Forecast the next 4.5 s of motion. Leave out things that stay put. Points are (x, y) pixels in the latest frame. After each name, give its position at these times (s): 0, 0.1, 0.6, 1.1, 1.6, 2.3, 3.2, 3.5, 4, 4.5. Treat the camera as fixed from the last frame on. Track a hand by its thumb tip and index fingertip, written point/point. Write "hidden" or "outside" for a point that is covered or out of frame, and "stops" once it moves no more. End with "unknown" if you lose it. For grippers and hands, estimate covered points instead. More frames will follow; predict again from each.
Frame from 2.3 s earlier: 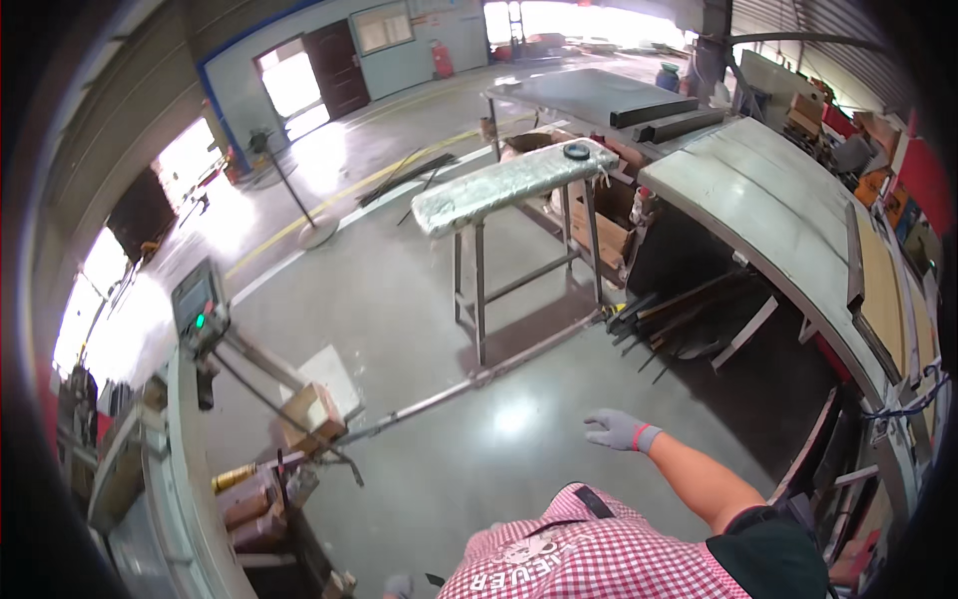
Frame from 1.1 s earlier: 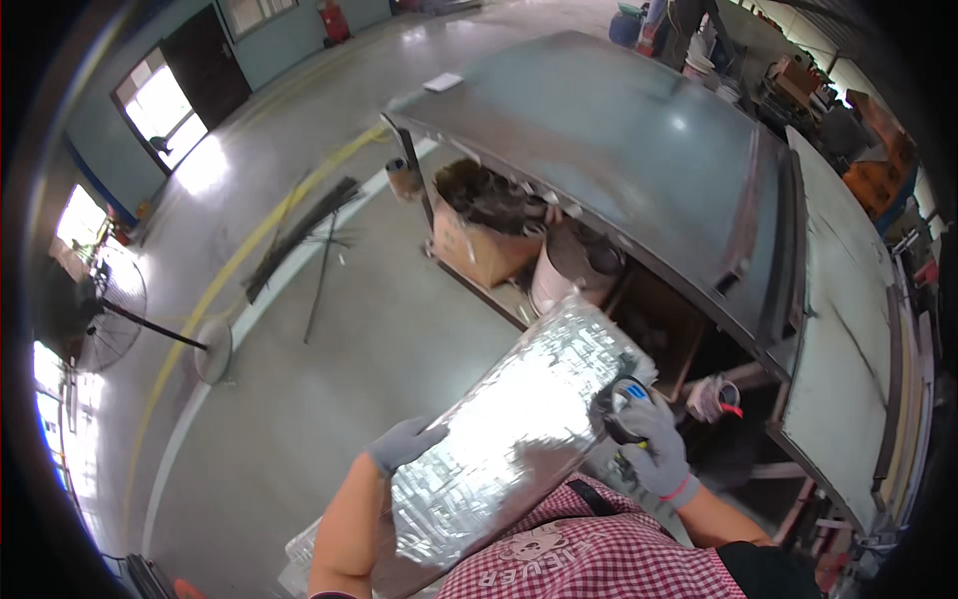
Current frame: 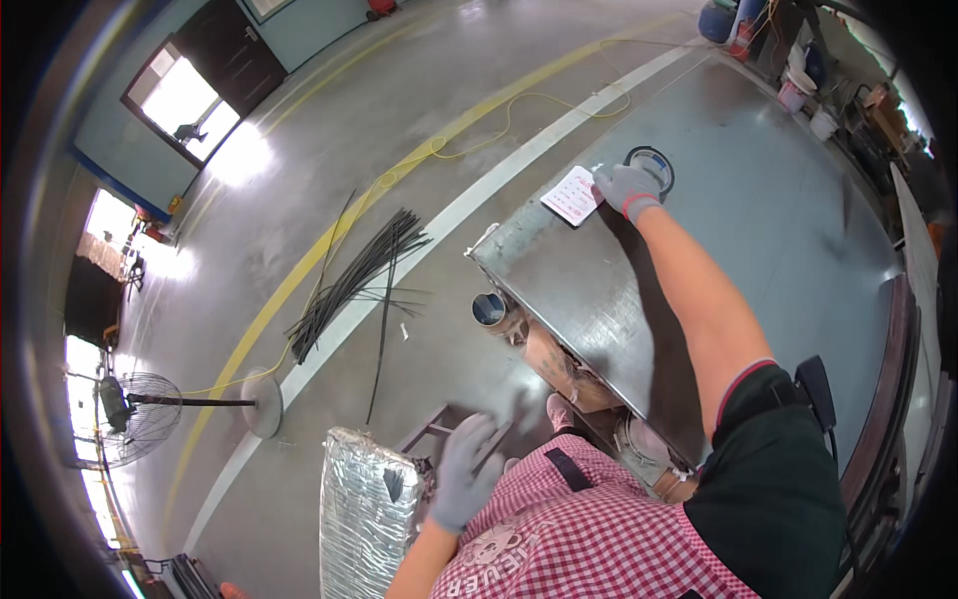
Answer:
black tape roll: (648, 171) (621, 177) (620, 434) (644, 552) (638, 562) (630, 574) outside outside (774, 596) outside
white paper pad with red writing: (572, 196) (558, 202) (553, 490) (620, 531) (640, 537) (673, 408) hidden hidden hidden hidden
left hand: (487, 457)/(485, 434) (505, 419)/(501, 398) (534, 495)/(548, 470) (616, 530)/(629, 506) (615, 542)/(662, 518) (656, 427)/(674, 382) (660, 430)/(669, 422) (679, 586)/(666, 594) (763, 584)/(765, 571) outside
right hand: (594, 183)/(610, 185) (574, 193)/(592, 193) (564, 478)/(576, 453) (631, 532)/(621, 535) (649, 535)/(638, 531) (621, 569)/(610, 571) outside outside (765, 595)/(771, 582) outside

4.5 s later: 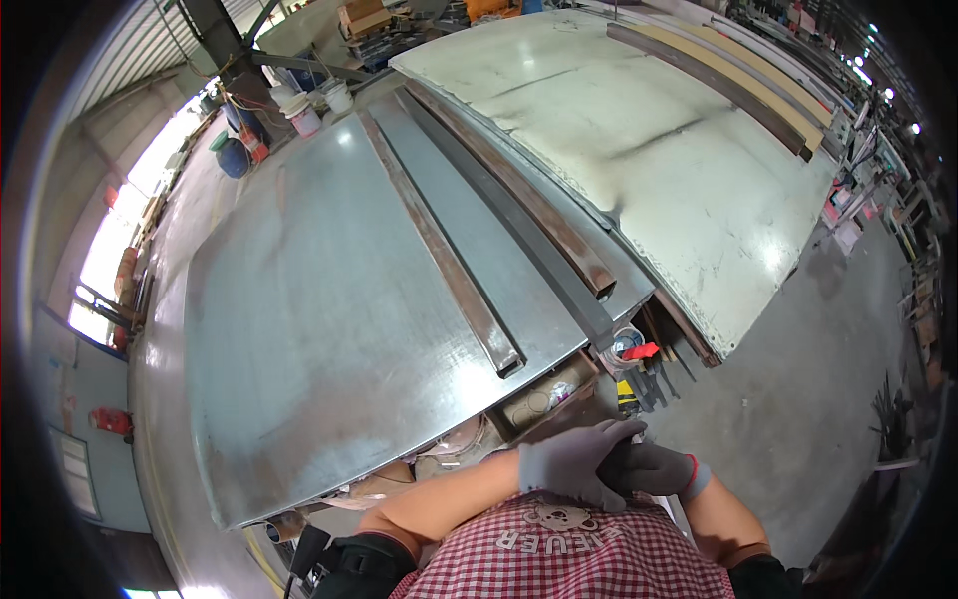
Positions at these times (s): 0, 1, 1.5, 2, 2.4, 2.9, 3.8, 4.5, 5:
black tape roll: (589, 439) (701, 379) (654, 310) (692, 398) (700, 419) (735, 474) (748, 568) outside (834, 582)
bundle of long dark gray strips: (509, 214) (509, 214) (509, 214) (532, 247) (567, 280) (611, 354) (658, 432) (774, 497) (883, 407)
rusty square metal tube: (439, 247) (439, 247) (462, 200) (499, 219) stops
rusty square metal tube: (516, 183) (516, 183) (507, 180) (549, 214) stops
left hand: (614, 507)/(644, 420) (505, 382)/(458, 324) (536, 313)/(491, 269) (590, 356)/(590, 367) (615, 377)/(618, 384) (678, 451)/(663, 437) (637, 348)/(639, 348) (798, 404)/(796, 408) (903, 322)/(901, 323)
right hand: (614, 482)/(590, 477) (634, 313)/(631, 283) (586, 284)/(572, 240) (616, 351)/(611, 348) (630, 402)/(620, 394) (668, 444)/(657, 419) (694, 571)/(689, 553) outside (817, 580)/(817, 560)

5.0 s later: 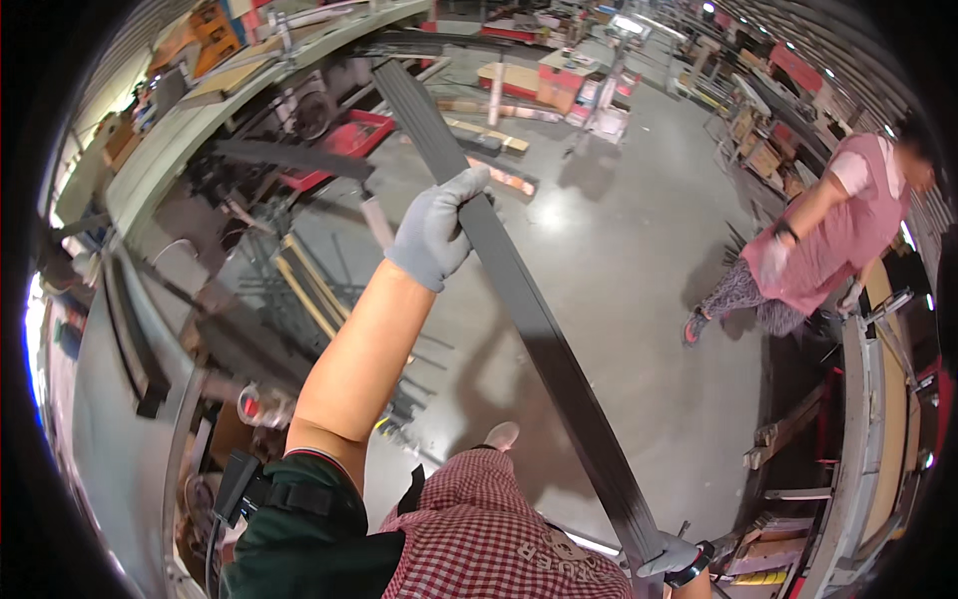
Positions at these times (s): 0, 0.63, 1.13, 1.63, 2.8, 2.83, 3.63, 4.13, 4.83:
black tape roll: (690, 565) (772, 319) (774, 176) (760, 125) (694, 47) (692, 45) (655, 6) outside outside
bundle of long dark gray strips: (536, 322) (682, 116) (682, 62) (697, 43) (650, 17) (649, 16) (628, 3) outside outside
left hand: (477, 172)/(483, 176) (648, 70)/(649, 74) (655, 39)/(656, 44) (676, 21)/(676, 24) outside/(620, 1) outside/(619, 0) outside stops
right hand: (639, 575)/(628, 543) (741, 310)/(721, 301) (746, 169)/(734, 171) (743, 121)/(735, 123) (685, 46)/(679, 50) (684, 45)/(678, 48) (648, 7)/(643, 8) outside (627, 1)/(624, 3)

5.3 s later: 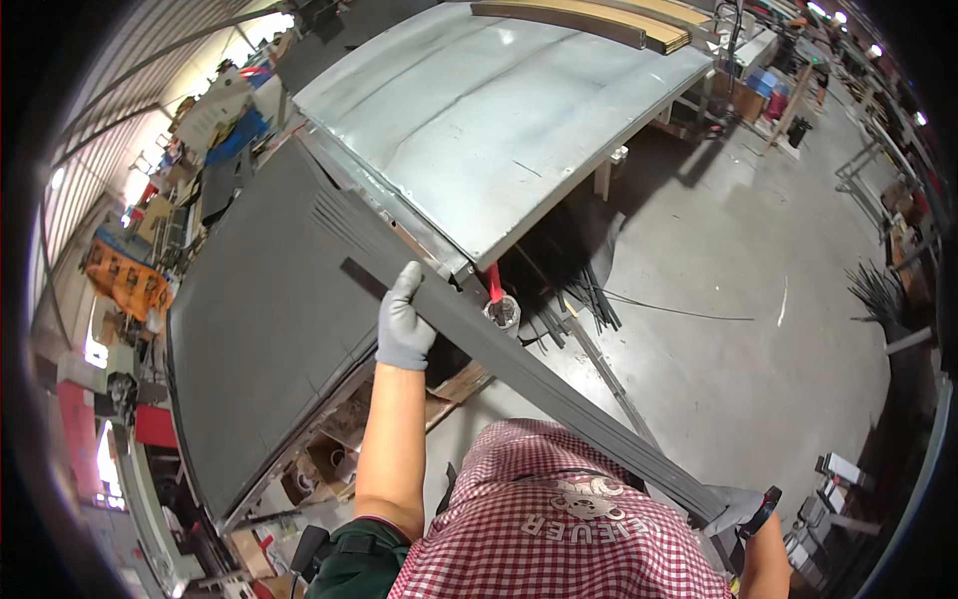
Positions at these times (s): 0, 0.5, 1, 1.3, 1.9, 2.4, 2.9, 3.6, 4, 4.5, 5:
black tape roll: (759, 512) (777, 473) (784, 472) (757, 466) (674, 436) (674, 420) (647, 398) (585, 394) (586, 395) (577, 397) (544, 354)
bundle of long dark gray strips: (516, 367) (556, 326) (551, 318) (529, 320) (471, 270) (470, 274) (437, 254) (418, 281) (392, 251) (386, 244) (411, 264)
left hand: (414, 265)/(431, 262) (455, 234)/(458, 231) (460, 228)/(467, 232) (441, 230)/(448, 227) (399, 195)/(389, 218) (386, 203)/(377, 208) (496, 194)/(495, 180) (457, 236)/(441, 246) (380, 221)/(366, 202) (369, 203)/(355, 191) (414, 277)/(400, 242)
right hand: (704, 536)/(687, 507) (736, 496)/(711, 468) (733, 492)/(707, 464) (712, 491)/(685, 466) (616, 457)/(599, 430) (618, 442)/(598, 417) (587, 420)/(571, 402) (519, 404)/(521, 386) (520, 408)/(520, 385) (513, 410)/(514, 384) (480, 360)/(483, 355)

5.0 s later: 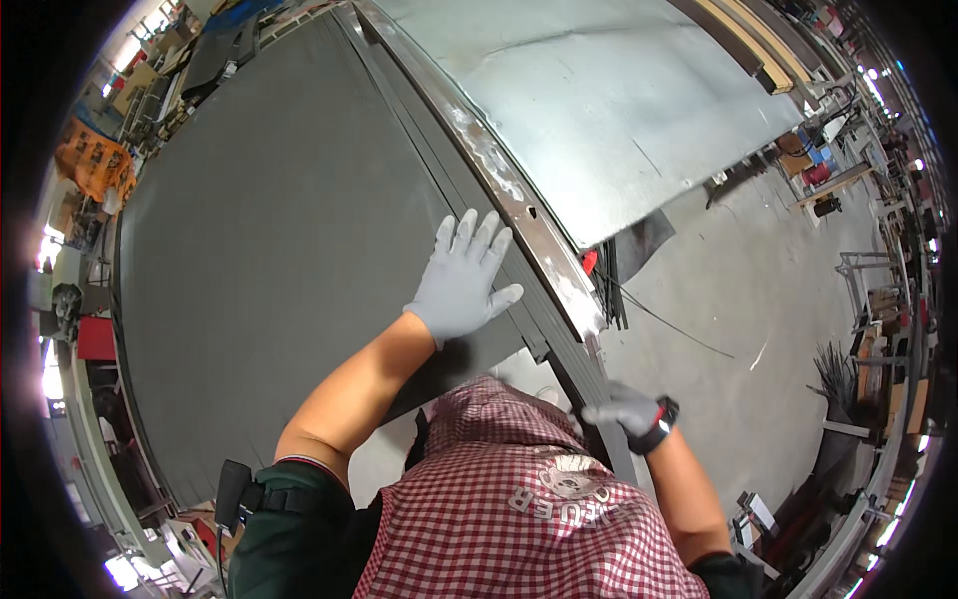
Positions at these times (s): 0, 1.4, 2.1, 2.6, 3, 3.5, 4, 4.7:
black tape roll: (654, 427) (636, 438) (595, 408) (670, 395) (599, 245) (620, 274) (640, 378) (634, 379)
bundle of long dark gray strips: (516, 270) (457, 184) (443, 160) (489, 212) stops
worn metal bar with a hole: (494, 165) (494, 165) (494, 165) (494, 165) (490, 155) (510, 178) (524, 195) (522, 192)
right hand: (586, 418)/(570, 397) (583, 386)/(570, 378) (572, 333)/(546, 343) (606, 351)/(597, 346) (517, 241)/(513, 191) (536, 271)/(539, 210) (582, 325)/(588, 291) (591, 314)/(587, 297)

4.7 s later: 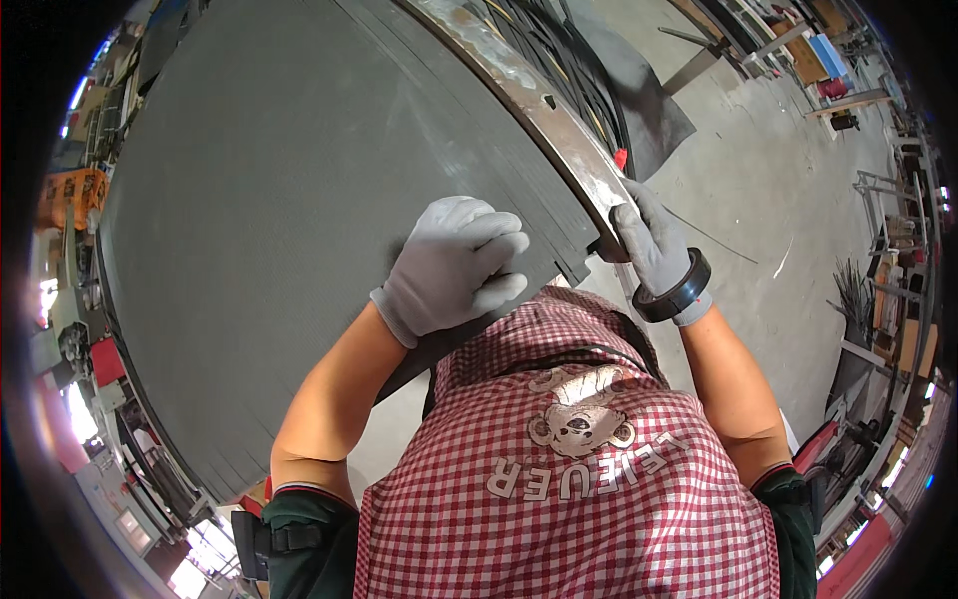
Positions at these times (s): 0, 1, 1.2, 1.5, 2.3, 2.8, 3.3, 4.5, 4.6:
black tape roll: (674, 288) (671, 290) (671, 288) (670, 289) (687, 285) (606, 142) (618, 145) (785, 465) (790, 457)
worn metal bar with a hole: (516, 72) (517, 73) (518, 73) (519, 71) (526, 72) (431, 18) (430, 15) hidden hidden
left hand: (511, 279)/(515, 252) (534, 277)/(544, 233) (536, 274)/(551, 228) (542, 269)/(552, 229) (565, 260)/(570, 216) (570, 245)/(542, 176) (585, 256)/(558, 188) (757, 359)/(752, 351) (756, 329)/(747, 323)
right hand: (618, 210)/(610, 191) (617, 212)/(606, 189) (616, 212)/(605, 193) (617, 213)/(608, 192) (625, 214)/(614, 191) (509, 134)/(515, 81) (526, 140)/(512, 101) (795, 418)/(795, 403) (803, 416)/(800, 399)

